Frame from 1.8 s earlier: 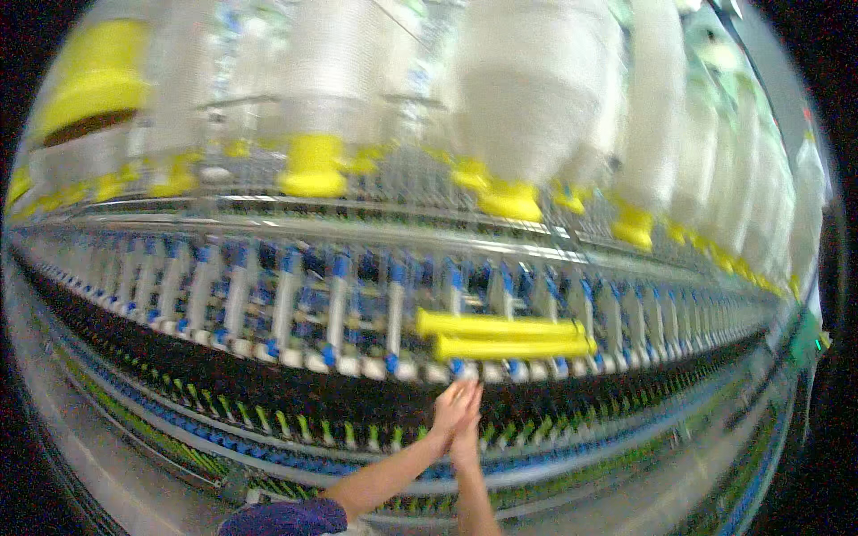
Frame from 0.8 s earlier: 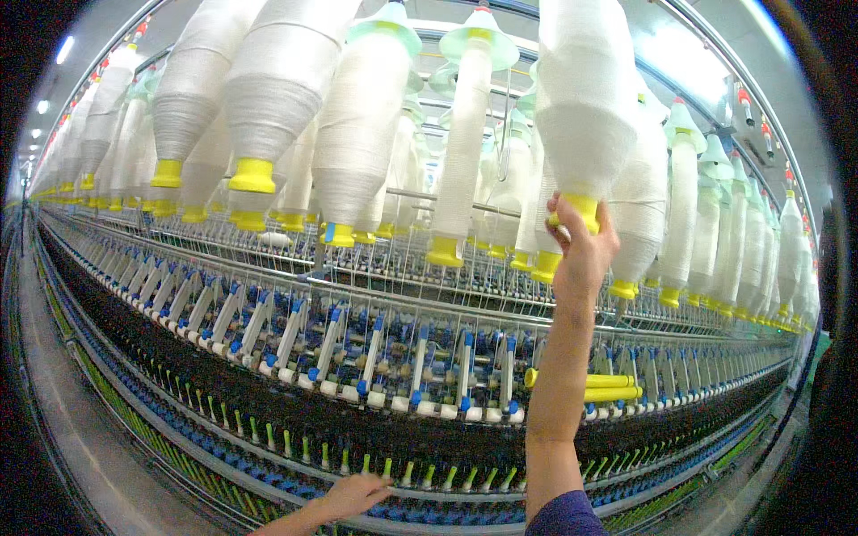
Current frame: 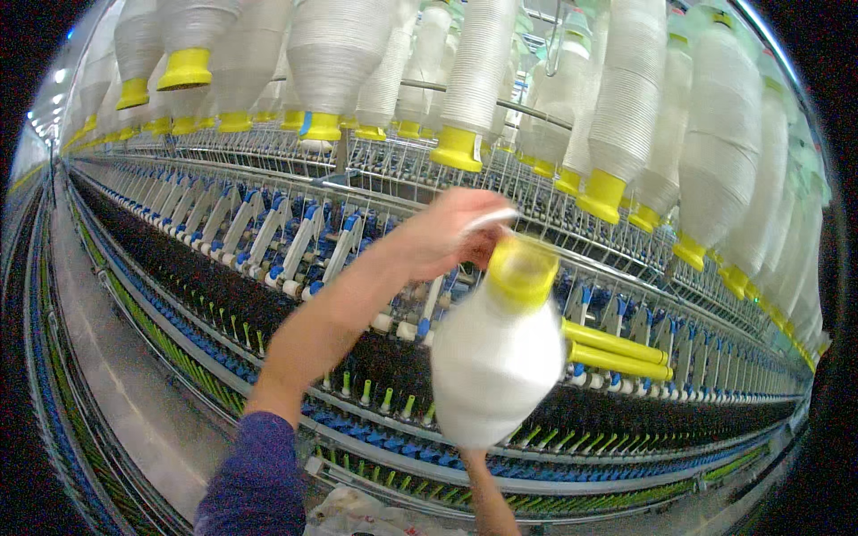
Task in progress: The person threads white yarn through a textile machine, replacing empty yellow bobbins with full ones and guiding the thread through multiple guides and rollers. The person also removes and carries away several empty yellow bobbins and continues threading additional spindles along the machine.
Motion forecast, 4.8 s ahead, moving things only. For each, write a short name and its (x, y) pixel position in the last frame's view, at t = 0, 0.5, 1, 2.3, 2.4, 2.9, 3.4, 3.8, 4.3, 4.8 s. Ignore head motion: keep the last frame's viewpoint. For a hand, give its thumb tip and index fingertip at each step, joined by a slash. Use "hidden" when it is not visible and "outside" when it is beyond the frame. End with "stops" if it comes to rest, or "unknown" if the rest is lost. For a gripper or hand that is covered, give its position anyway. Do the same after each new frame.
full white yarn bobbin: (497, 348) (501, 197) (501, 49) hidden hidden hidden hidden hidden hidden hidden
white yarn strand: (493, 218) (411, 315) (323, 215) (464, 247) (459, 269) (459, 262) (478, 272) (420, 303) (445, 286) (451, 280)
left hand: (519, 226)/(523, 239) (356, 371)/(372, 365) (292, 250)/(297, 250) (468, 268)/(464, 269) (461, 266)/(458, 272) (447, 282)/(442, 288) (452, 300)/(450, 300) (384, 305)/(378, 307) (430, 298)/(426, 295) (350, 462)/(351, 461)
right hand: (445, 421)/(469, 404) (454, 285)/(474, 270) (449, 134)/(458, 123) (483, 223)/(488, 220) (476, 237)/(470, 243) (460, 251)/(461, 258) (480, 258)/(483, 263) (445, 282)/(454, 285) (442, 291)/(449, 293) (446, 295)/(455, 295)

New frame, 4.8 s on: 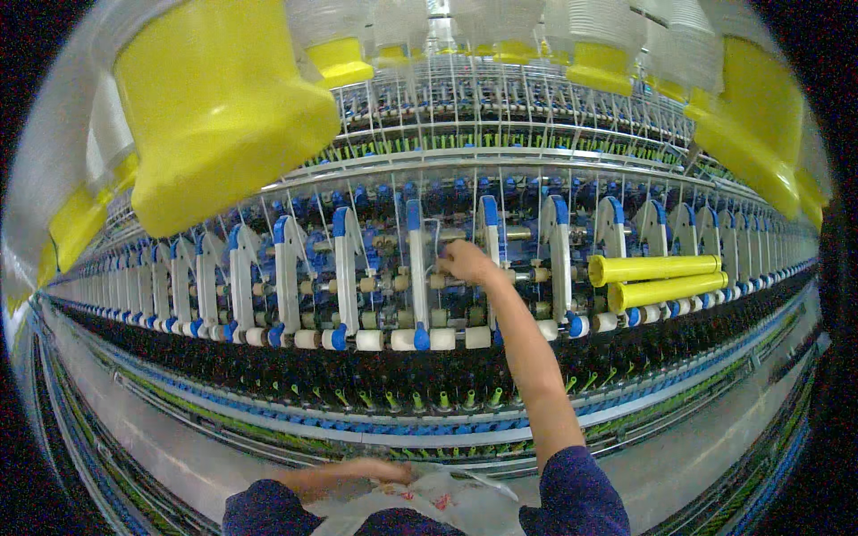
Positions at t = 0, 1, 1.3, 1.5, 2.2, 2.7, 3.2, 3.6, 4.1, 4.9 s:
pair of empty yellow bobbin tubes: (658, 280) (649, 259) (698, 297) (724, 321) hidden hidden hidden hidden hidden hidden
left hand: (406, 487)/(407, 484) (648, 264)/(662, 230) unknown
right hand: (438, 264)/(449, 257) outside unknown

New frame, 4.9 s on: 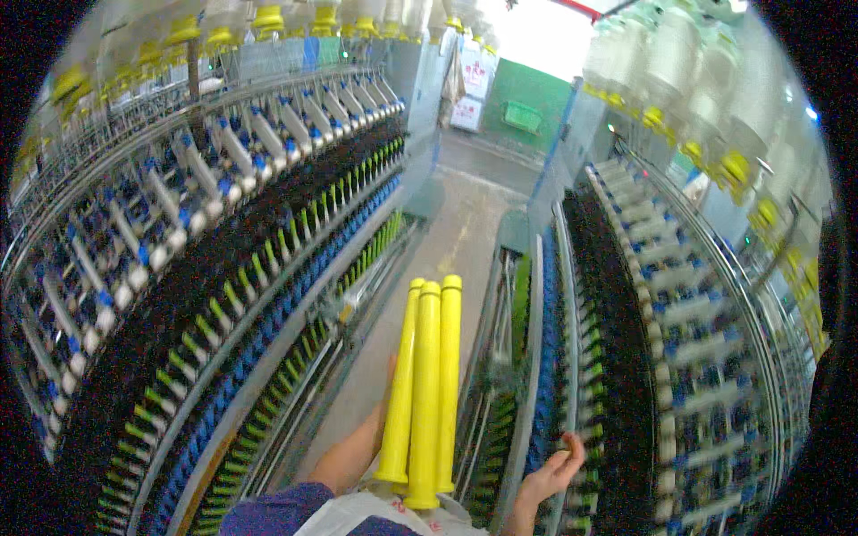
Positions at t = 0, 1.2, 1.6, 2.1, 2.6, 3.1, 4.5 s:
pair of empty yellow bobbin tubes: (402, 385) (458, 148) (483, 139) (489, 129) (510, 123) (517, 118) hidden
pair of empty yellow bobbin tubes: (437, 386) (474, 142) (495, 134) (498, 124) (517, 119) (523, 113) hidden
left hand: (382, 361)/(430, 351) (449, 138)/(465, 140) (478, 132)/(491, 135) (482, 123)/(490, 126) (504, 118)/(510, 120) (511, 113)/(514, 115) (475, 121)/(474, 123)
right hand: (566, 453)/(572, 438) (509, 179)/(513, 181) (524, 177)/(526, 181) (516, 144)/(518, 144) (533, 152)/(535, 154) (532, 136)/(532, 137) (472, 107)/(471, 108)

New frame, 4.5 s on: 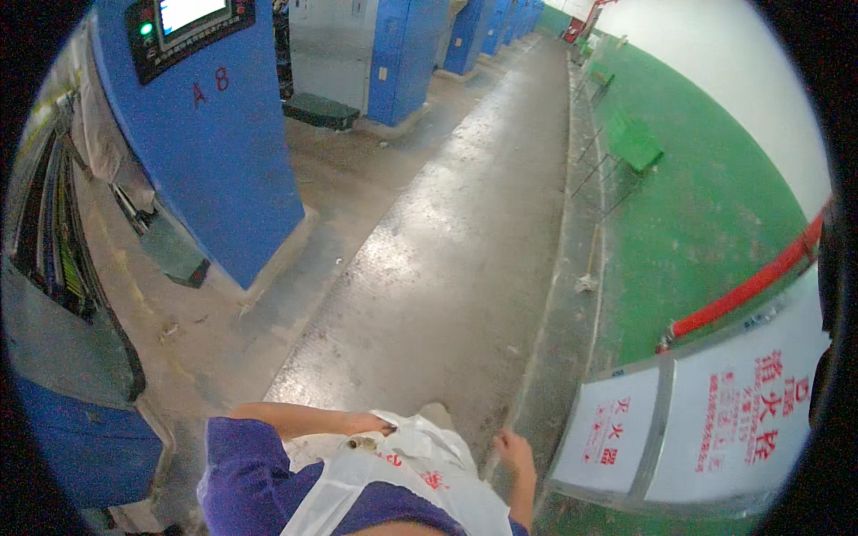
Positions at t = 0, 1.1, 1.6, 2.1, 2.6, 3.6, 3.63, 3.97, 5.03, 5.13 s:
wad of white waste fiber: hidden (358, 171) (303, 73) (339, 33) hidden hidden hidden hidden hidden hidden
left hand: (387, 441)/(390, 438) (357, 154)/(359, 163) (301, 72)/(304, 74) (281, 55)/(285, 59) (236, 115)/(235, 118) (252, 26)/(253, 28) (251, 23)/(252, 24) outside (240, 7)/(244, 5) (241, 11)/(245, 9)
right hand: (495, 440)/(500, 436) (351, 184)/(348, 186) (306, 70)/(303, 65) (341, 29)/(343, 30) (375, 8)/(381, 5) outside outside outside outside outside

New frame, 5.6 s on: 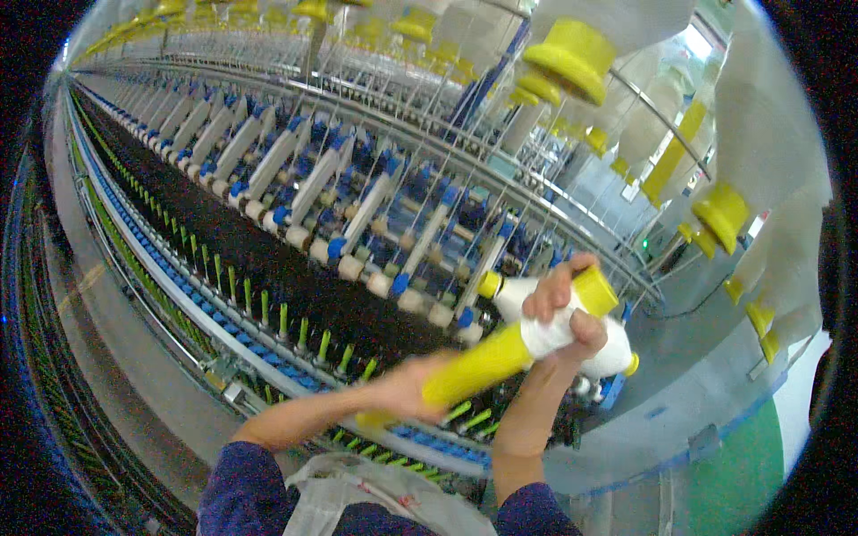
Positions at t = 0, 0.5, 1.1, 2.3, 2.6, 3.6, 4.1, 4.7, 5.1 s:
nearly empty yellow bobbin: (493, 355) (481, 357) (469, 350) (446, 358) (431, 311) (346, 219) (350, 226) stops
sleeve of leftover white yarn: (552, 326) (540, 337) (548, 303) (509, 333) (517, 296) (522, 284) (357, 416) (368, 473) hidden
left hand: (446, 424)/(468, 385) (430, 419)/(446, 390) (428, 413)/(437, 387) (386, 400)/(392, 377) (383, 358)/(378, 334) (339, 234)/(346, 191) (368, 425)/(363, 418) (375, 480)/(382, 470) (507, 431)/(517, 414)
right hand: (591, 329)/(588, 256) (606, 355)/(597, 261) (568, 295)/(587, 263) (515, 311)/(530, 291) (531, 268)/(541, 261) (529, 277)/(528, 270) (525, 265)/(522, 256) (530, 252)/(515, 235) (651, 306)/(641, 310)

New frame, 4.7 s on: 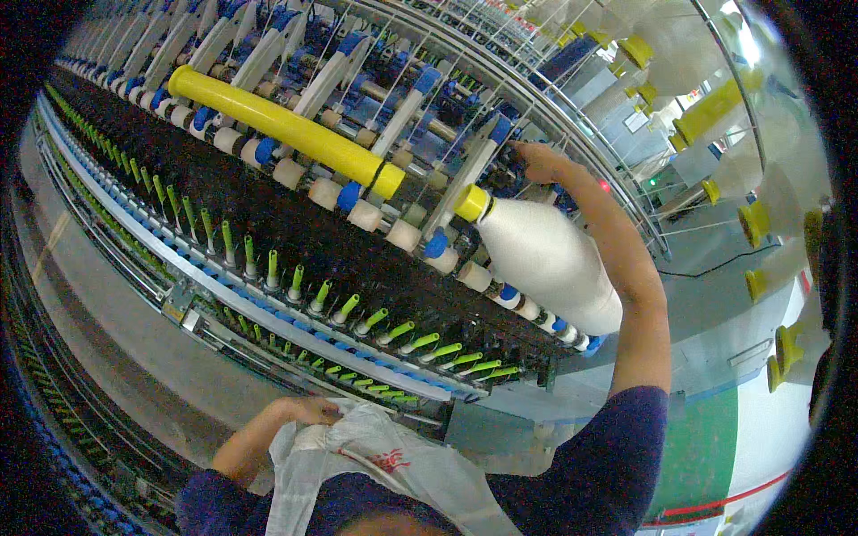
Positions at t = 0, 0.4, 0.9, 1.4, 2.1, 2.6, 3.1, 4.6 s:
full white yarn bobbin: (547, 261) (547, 261) (578, 288) (742, 45) (751, 63) (758, 86) stops
white yarn strand: hidden hidden hidden hidden hidden hidden (574, 143) (582, 195)
left hand: (336, 421)/(343, 408) (480, 385)/(492, 363) (543, 338)/(544, 277) (739, 86)/(703, 8) (663, 48)/(667, 27) (741, 99)/(736, 56) (574, 156)/(578, 152) (541, 248)/(535, 252)
right hand: (526, 166)/(509, 143) (659, 262)/(645, 261) (532, 390)/(563, 341) (652, 86)/(678, 76) (705, 90)/(688, 62) (701, 43)/(694, 30) (588, 138)/(592, 135) (581, 206)/(578, 210)

